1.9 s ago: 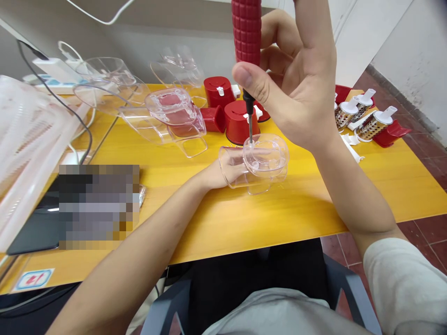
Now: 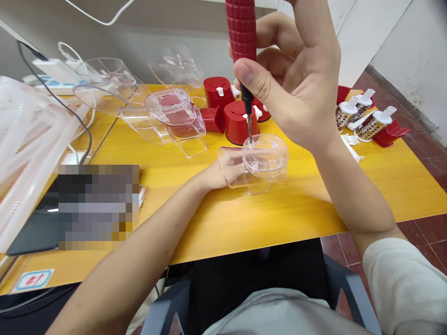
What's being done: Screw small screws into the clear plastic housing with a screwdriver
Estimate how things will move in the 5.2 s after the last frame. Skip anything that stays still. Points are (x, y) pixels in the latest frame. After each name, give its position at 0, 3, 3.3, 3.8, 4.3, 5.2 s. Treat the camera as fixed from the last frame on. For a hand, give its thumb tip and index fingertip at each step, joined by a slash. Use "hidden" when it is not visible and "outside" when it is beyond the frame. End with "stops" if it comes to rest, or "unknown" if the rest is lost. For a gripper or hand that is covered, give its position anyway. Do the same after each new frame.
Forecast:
red-handled screwdriver: (244, 54) (273, 37) (277, 35) (277, 39) (275, 35) (245, 61)
left hand: (259, 166)/(267, 156) (228, 152)/(229, 156) (227, 153)/(227, 158) (227, 154)/(226, 157) (226, 125)/(224, 128) (236, 126)/(226, 134)
right hand: (236, 54)/outside outside outside (264, 12)/outside unknown

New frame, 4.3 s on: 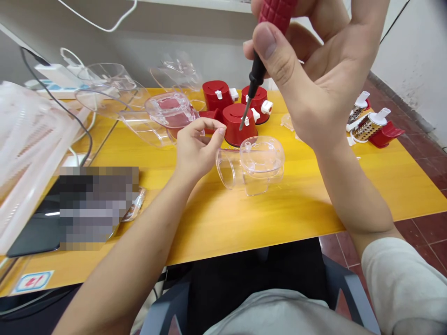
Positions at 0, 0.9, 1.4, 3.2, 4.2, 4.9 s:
red-handled screwdriver: (266, 45) (239, 68) hidden (267, 56) (251, 70) (247, 73)
small metal screw: (226, 128) (227, 133) (229, 133) (249, 155) (253, 168) (254, 169)
left hand: (224, 127)/(222, 130) (234, 128)/(224, 137) (238, 133)/(223, 140) unknown
right hand: outside (234, 73)/(253, 9) unknown

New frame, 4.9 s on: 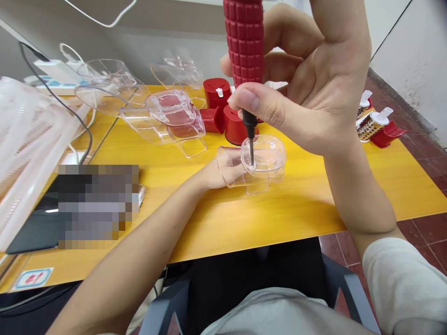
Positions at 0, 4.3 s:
right hand: (230, 83)/outside (225, 96)/outside

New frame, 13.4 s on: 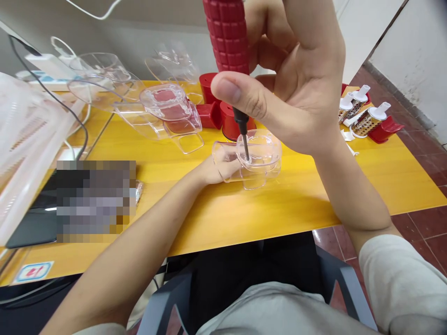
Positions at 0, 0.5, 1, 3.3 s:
right hand: (211, 70)/outside (219, 77)/outside (141, 13)/outside unknown

